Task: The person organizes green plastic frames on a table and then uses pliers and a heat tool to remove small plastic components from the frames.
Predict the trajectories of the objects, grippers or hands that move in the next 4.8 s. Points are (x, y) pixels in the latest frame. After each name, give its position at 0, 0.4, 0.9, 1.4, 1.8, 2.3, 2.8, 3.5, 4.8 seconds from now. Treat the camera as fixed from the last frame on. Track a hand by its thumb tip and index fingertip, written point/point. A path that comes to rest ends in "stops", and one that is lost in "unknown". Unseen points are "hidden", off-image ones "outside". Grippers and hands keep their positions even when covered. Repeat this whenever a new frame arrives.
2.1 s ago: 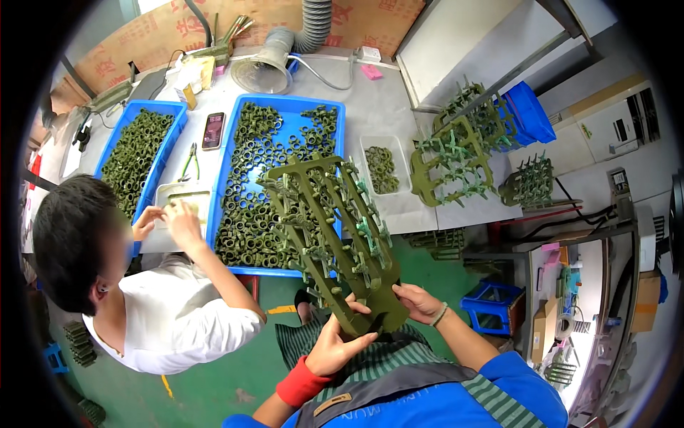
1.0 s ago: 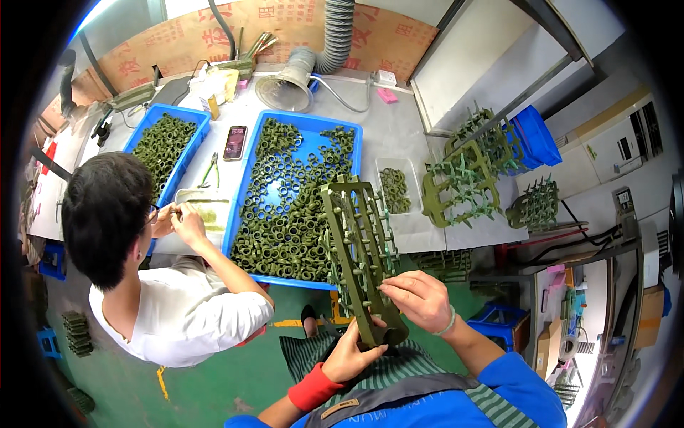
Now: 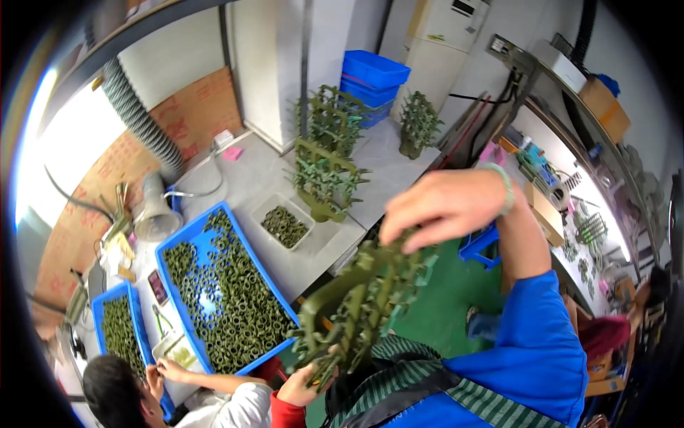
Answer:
green plastic frame with attached parts: (358, 300) (459, 227) (405, 134) (392, 125) stops
green plastic frame with attached parts: (340, 113) (340, 113) (340, 113) (340, 113) (332, 121) (363, 129) (442, 177) (330, 281) (268, 327)
left hand: (329, 377)/(334, 355) (370, 316)/(372, 298) (364, 292)/(364, 285) (372, 273)/(369, 266) (372, 267)/(368, 261) (373, 273)/(370, 267) (383, 273)/(375, 256) (352, 381)/(339, 361) (335, 387)/(316, 375)
right hand: (412, 254)/(389, 243) (494, 198)/(493, 192) (418, 124)/(419, 123) (398, 109)/(399, 111) (333, 104)/(338, 106) (367, 112)/(372, 114) (461, 155)/(467, 155) (311, 208)/(313, 209) (293, 321)/(280, 319)

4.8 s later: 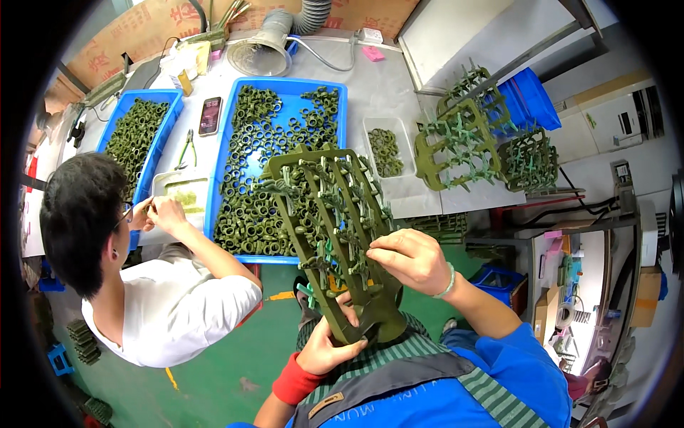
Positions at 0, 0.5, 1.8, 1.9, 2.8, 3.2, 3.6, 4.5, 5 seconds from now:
green plastic frame with attached parts: (333, 241) (328, 232) (324, 234) (324, 233) (343, 232) (352, 237) (354, 237) (372, 227) (403, 201)
left hand: (366, 348)/(355, 324) (355, 342)/(345, 320) (355, 335)/(343, 311) (357, 334)/(345, 311) (368, 337)/(359, 317) (370, 338)/(363, 300) (371, 334)/(364, 288) (388, 322)/(384, 296) (400, 315)/(401, 276)
right hand: (381, 259)/(376, 250) (378, 260)/(372, 249) (392, 238)/(392, 227) (382, 248)/(382, 236) (372, 241)/(364, 222) (376, 243)/(369, 230) (381, 234)/(381, 226) (403, 290)/(411, 268) (391, 318)/(404, 276)

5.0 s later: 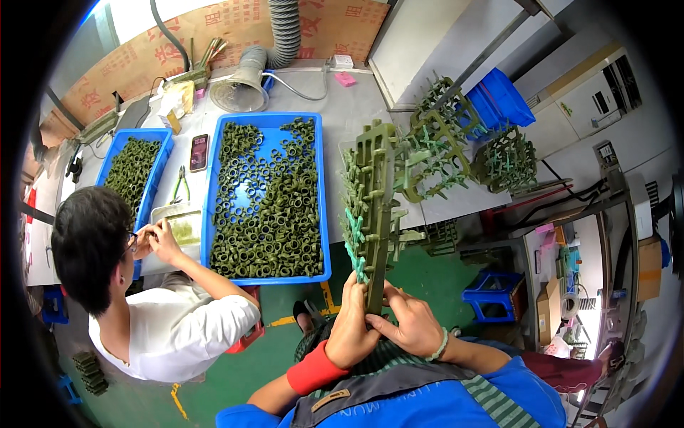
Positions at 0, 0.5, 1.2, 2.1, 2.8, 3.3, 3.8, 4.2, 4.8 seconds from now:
green plastic frame with attached parts: (372, 214) (373, 230) (315, 250) (303, 256) (305, 253) (318, 254) (324, 255) (323, 255) (319, 257)
left hand: (382, 319)/(376, 281) (370, 325)/(375, 288) (324, 351)/(320, 313) (352, 357)/(328, 323) (351, 353)/(327, 322) (354, 351)/(332, 310) (357, 352)/(333, 308) (357, 350)/(332, 306) (357, 348)/(337, 311)
right hand: (370, 320)/(379, 281) (368, 318)/(375, 299) (401, 286)/(382, 277) (373, 280)/(360, 273) (365, 276)/(356, 277) (362, 276)/(352, 277) (364, 279)/(355, 279) (365, 279)/(357, 281) (348, 280)/(340, 265)

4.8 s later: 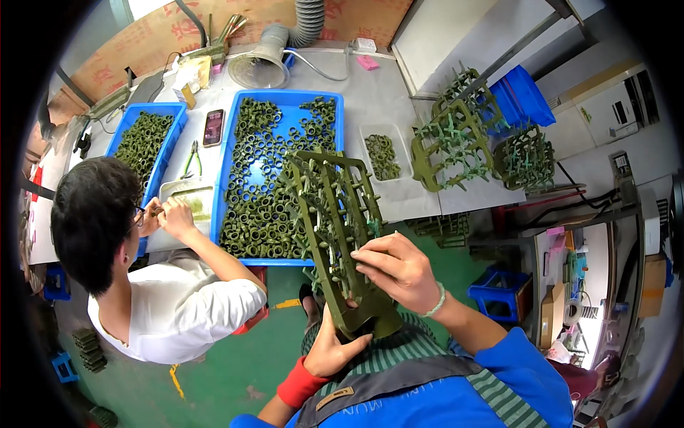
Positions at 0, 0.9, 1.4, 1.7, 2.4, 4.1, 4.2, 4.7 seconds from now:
green plastic frame with attached parts: (340, 241) (343, 239) (359, 244) (364, 244) (348, 240) (329, 228) (344, 232) (534, 310)
left hand: (372, 338)/(354, 299) (371, 338)/(353, 297) (358, 343)/(344, 304) (349, 346)/(340, 308) (358, 340)/(346, 306) (321, 338)/(312, 315) (310, 336)/(303, 320) (385, 316)/(410, 297)
right hand: (369, 267)/(363, 250) (371, 265)/(365, 256) (355, 265)/(354, 253) (349, 267)/(347, 256) (358, 270)/(353, 256) (441, 228)/(443, 219) (462, 214)/(467, 191) (565, 329)/(573, 311)

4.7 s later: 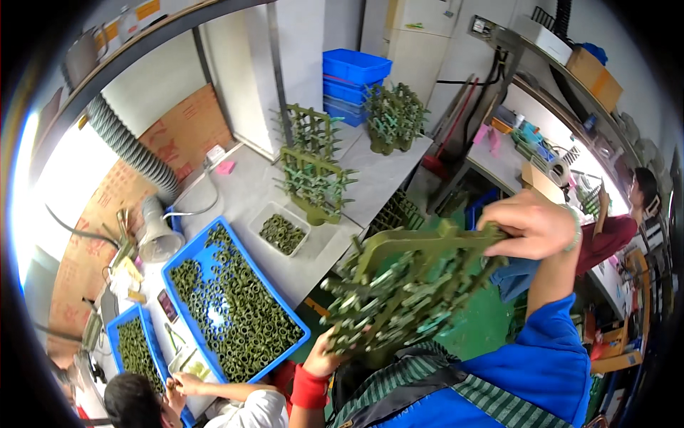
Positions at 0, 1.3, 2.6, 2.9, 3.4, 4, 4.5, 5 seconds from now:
green plastic frame with attached parts: (411, 287) (368, 130) stops
green plastic frame with attached parts: (310, 134) (310, 134) (414, 174) (433, 207) (316, 275) (262, 335) stops
left hand: (351, 354)/(359, 327) (361, 286)/(358, 278) (357, 298)/(360, 290) (371, 303)/(365, 282) (336, 376)/(320, 351) (333, 398)/(305, 386) (338, 397)/(311, 389) (345, 394)/(316, 386)
right hand: (492, 256)/(486, 231) (378, 118)/(379, 114) (433, 165)/(442, 159) (479, 191)/(489, 180) (320, 186)/(334, 181) (276, 258)/(281, 261) (324, 322)/(331, 304) (309, 309)/(313, 295)

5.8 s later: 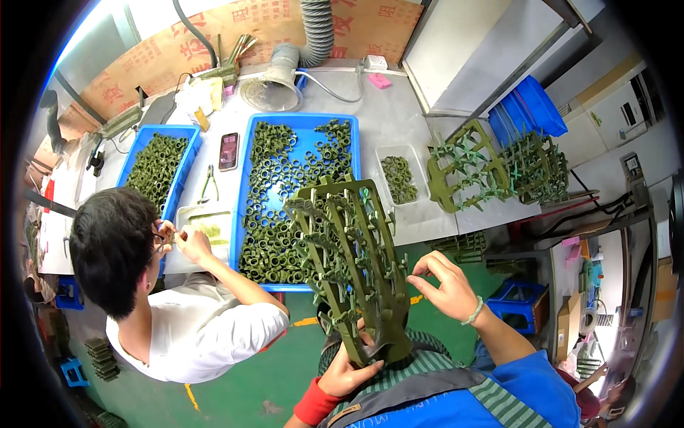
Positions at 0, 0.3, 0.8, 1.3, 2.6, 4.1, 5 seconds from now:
green plastic frame with attached parts: (351, 267) (350, 270) (352, 270) (359, 264) (370, 222) (333, 281) (333, 277)
left hand: (384, 366)/(366, 319) (383, 363)/(367, 318) (382, 357)/(369, 317) (389, 354)/(380, 328) (405, 319)/(400, 287) (388, 389)/(374, 364) (390, 385)/(379, 362)
right hand: (414, 281)/(420, 273) (413, 282)/(419, 276) (411, 282)/(417, 279) (412, 288)/(418, 284) (385, 311)/(397, 287) (409, 283)/(395, 294) (404, 280)/(392, 288)

